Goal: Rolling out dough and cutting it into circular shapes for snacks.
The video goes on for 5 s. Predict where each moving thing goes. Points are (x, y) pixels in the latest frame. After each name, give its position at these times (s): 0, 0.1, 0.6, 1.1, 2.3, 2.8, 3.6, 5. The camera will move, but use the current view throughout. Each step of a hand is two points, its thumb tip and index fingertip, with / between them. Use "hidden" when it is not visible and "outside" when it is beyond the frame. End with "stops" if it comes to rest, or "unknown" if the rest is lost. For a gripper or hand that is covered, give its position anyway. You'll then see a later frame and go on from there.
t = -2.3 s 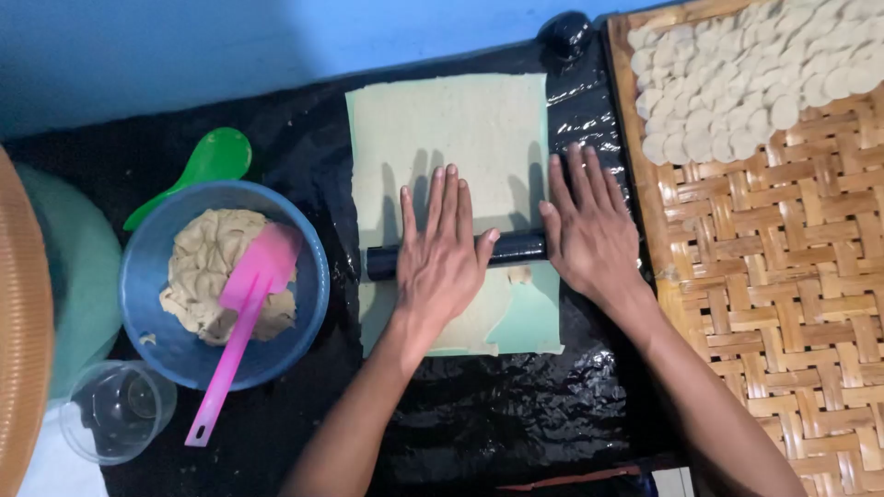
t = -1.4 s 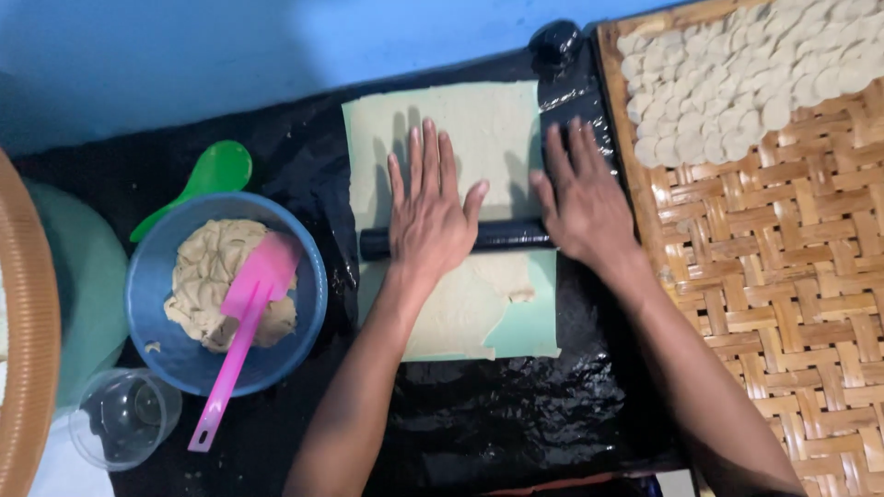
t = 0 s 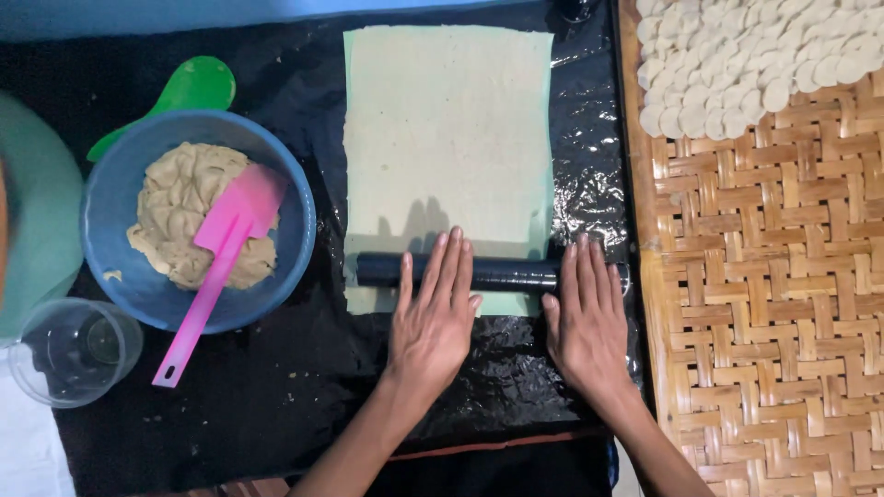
black rolling pin: (490, 275) (493, 279) (476, 227) (486, 234) (487, 311) (491, 325) (495, 326) (487, 336)
pink spatula: (221, 262) (221, 262) (221, 262) (221, 262) (221, 262) (221, 262) (156, 314) (123, 255)
left hand: (478, 297)/(463, 240) (436, 315)/(463, 254) (443, 263)/(433, 211) (470, 254)/(457, 202) (491, 365)/(469, 314) (392, 330)/(363, 304) (179, 317)/(162, 329) (145, 261)/(156, 275)
right hand: (549, 291)/(580, 242) (550, 310)/(578, 259) (535, 308)/(525, 290) (572, 207)/(587, 182) (550, 354)/(580, 309) (532, 345)/(543, 315) (487, 326)/(489, 299) (274, 279)/(300, 207)

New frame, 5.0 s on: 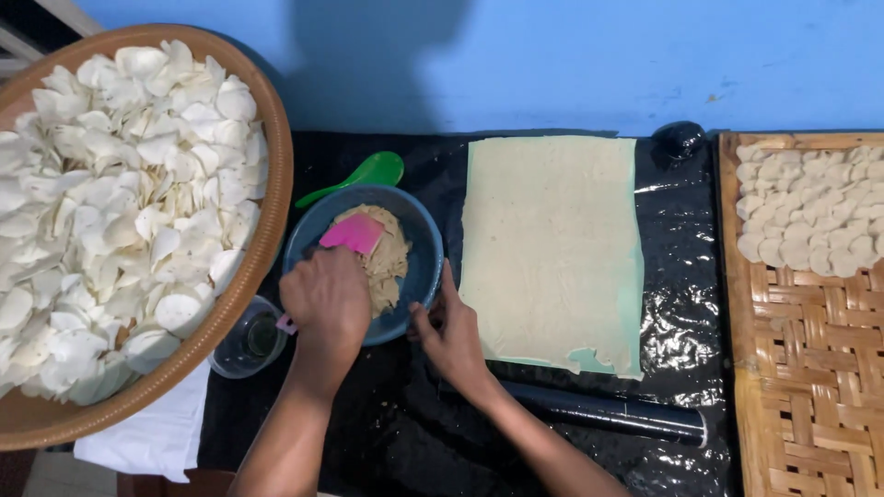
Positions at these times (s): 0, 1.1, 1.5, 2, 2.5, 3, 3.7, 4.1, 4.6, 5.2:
black rolling pin: (573, 407) (573, 407) (573, 407) (612, 446) (618, 447) (615, 446) (611, 445) (598, 429) (589, 357) (598, 331)
pink spatula: (331, 260) (362, 271) (461, 318) (547, 359) (539, 370) (527, 371) (396, 305) (384, 290) stops
larger dough scrap: hidden hidden (530, 269) (632, 347) (623, 354) (612, 356) stops
left hand: (343, 266)/(342, 279) (380, 274)/(365, 271) (457, 345)/(450, 335) (531, 374)/(563, 342) (516, 383)/(555, 364) (508, 384)/(547, 356) (395, 328)/(400, 284) (487, 350)/(481, 325) (578, 371)/(586, 322) (601, 291)/(589, 243)
right hand: (415, 304)/(446, 257) (424, 304)/(458, 258) (531, 359)/(538, 319) (653, 442)/(660, 429) (658, 439)/(663, 426) (655, 438)/(659, 426) (639, 477)/(662, 423) (645, 464)/(657, 414) (632, 385)/(653, 337) (656, 294)/(678, 256)

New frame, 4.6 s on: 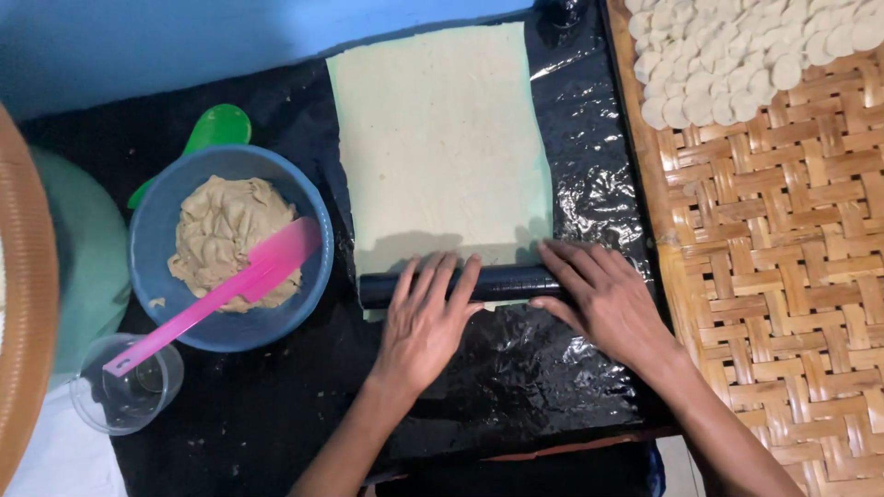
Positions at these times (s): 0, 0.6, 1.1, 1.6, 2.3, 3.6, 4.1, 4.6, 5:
black rolling pin: (492, 284) (495, 252) (504, 291) (489, 276) (495, 262) (511, 364) (515, 382) (521, 377) (519, 370)
larger dough scrap: (501, 292) (501, 292) (501, 292) (501, 292) (501, 292) hidden (536, 383) (526, 341) (533, 240)
left hand: (480, 308)/(474, 255) (483, 213)/(457, 160) (488, 313)/(466, 259) (476, 299)/(466, 245) (485, 224)/(447, 165) (466, 395)/(447, 356) (468, 391)/(466, 384) (469, 391)/(465, 378) (473, 393)/(466, 374)
right hand: (535, 305)/(545, 248) (539, 200)/(555, 147) (556, 294)/(582, 243) (556, 254)/(577, 215) (544, 212)/(574, 160) (581, 397)/(594, 362) (576, 368)/(574, 347) (552, 359)/(546, 343) (554, 241)/(550, 230)

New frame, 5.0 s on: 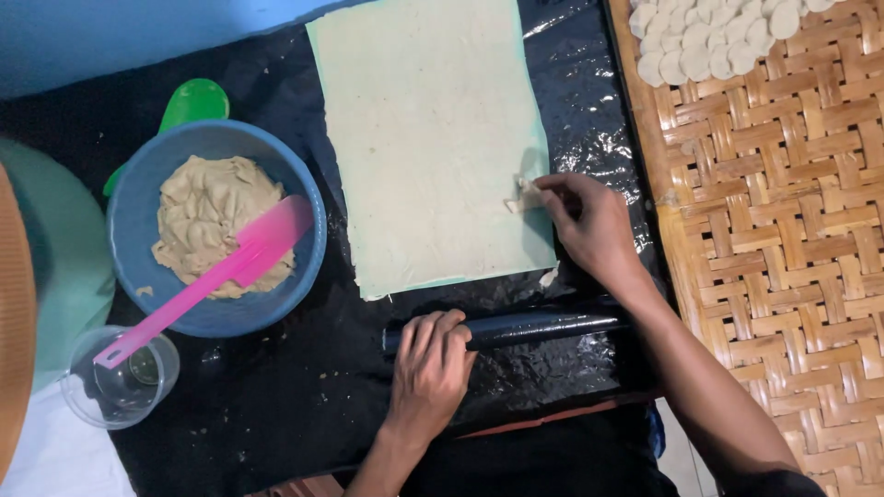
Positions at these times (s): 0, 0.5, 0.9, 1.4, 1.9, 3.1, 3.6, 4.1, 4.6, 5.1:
black rolling pin: (517, 327) (519, 326) (519, 324) (518, 324) (516, 325) (507, 281) (499, 195) (482, 155) (491, 170) (491, 225)
tiny dough scrap: (548, 277) (548, 277) (545, 277) (558, 217) (540, 180) hidden hidden hidden hidden hidden
left hand: (472, 351)/(464, 333) (492, 344)/(490, 302) (490, 342)/(490, 303) (489, 343)/(490, 302) (491, 343)/(492, 303) (480, 296)/(496, 258) (505, 216)/(490, 158) (494, 103)/(456, 47) (497, 135)/(461, 87) (496, 253)/(497, 209)
right hand: (546, 198)/(542, 187) (570, 205)/(559, 165) (559, 276)/(562, 256) (577, 219)/(577, 214) (557, 194)/(555, 179) (594, 209)/(599, 184) (556, 187)/(568, 133) (548, 79)/(562, 38) (542, 115)/(535, 99) (564, 200)/(572, 188)

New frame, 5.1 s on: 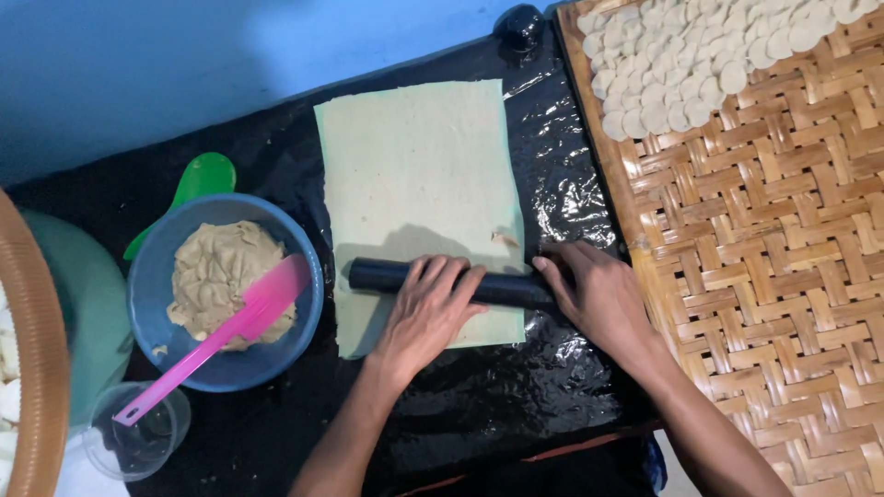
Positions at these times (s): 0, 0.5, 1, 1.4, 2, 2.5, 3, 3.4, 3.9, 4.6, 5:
black rolling pin: (475, 286) (470, 247) (465, 222) (469, 244) (467, 250) (465, 189) (463, 238) (473, 274) (469, 257) (477, 329) (481, 321)
left hand: (482, 312)/(480, 270) (484, 265)/(474, 215) (491, 200)/(463, 144) (492, 246)/(462, 191) (491, 246)/(456, 194) (483, 116)/(446, 62) (485, 232)/(449, 181) (481, 316)/(459, 260) (475, 215)/(440, 166) (492, 358)/(462, 301) (472, 340)/(470, 288)
right hand: (542, 262)/(549, 250) (535, 237)/(546, 194) (530, 180)/(547, 139) (528, 233)/(554, 184) (525, 229)/(546, 180) (528, 110)/(546, 74) (527, 233)/(556, 179) (539, 313)/(558, 262) (518, 206)/(538, 163) (544, 342)/(568, 289) (519, 370)/(564, 297)

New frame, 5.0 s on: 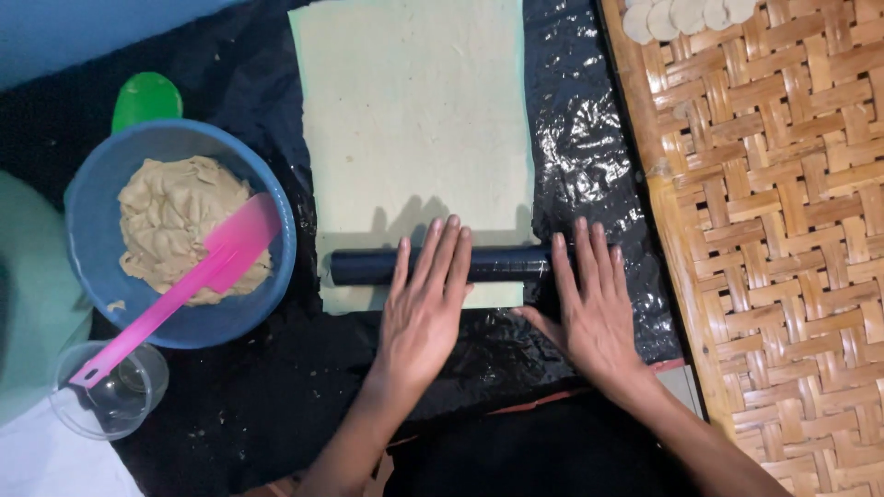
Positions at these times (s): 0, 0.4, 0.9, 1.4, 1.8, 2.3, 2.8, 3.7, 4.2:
black rolling pin: (475, 264) (461, 209) (463, 205) (488, 272) (493, 299) (487, 300) (532, 327) (605, 186) (613, 188)
pink spatula: (186, 287) (186, 287) (186, 287) (186, 287) (186, 287) (195, 306) (427, 285) (498, 278) (542, 261)
larger dough scrap: (507, 205) (507, 205) (507, 205) (507, 205) (507, 205) (507, 205) (507, 205) (507, 205) (571, 195)
left hand: (466, 284)/(462, 229) (459, 219)/(441, 167) (466, 187)/(426, 132) (504, 335)/(475, 272) (482, 343)/(467, 310) (193, 317)/(173, 299) (429, 307)/(412, 318) (504, 271)/(494, 275) (547, 263)/(532, 270)
right hand: (516, 313)/(563, 235) (512, 246)/(544, 163) (519, 158)/(534, 104) (557, 299)/(578, 245) (554, 314)/(567, 276) (549, 299)/(559, 273) (571, 343)/(587, 293) (607, 276)/(647, 236) (613, 274)/(652, 234)

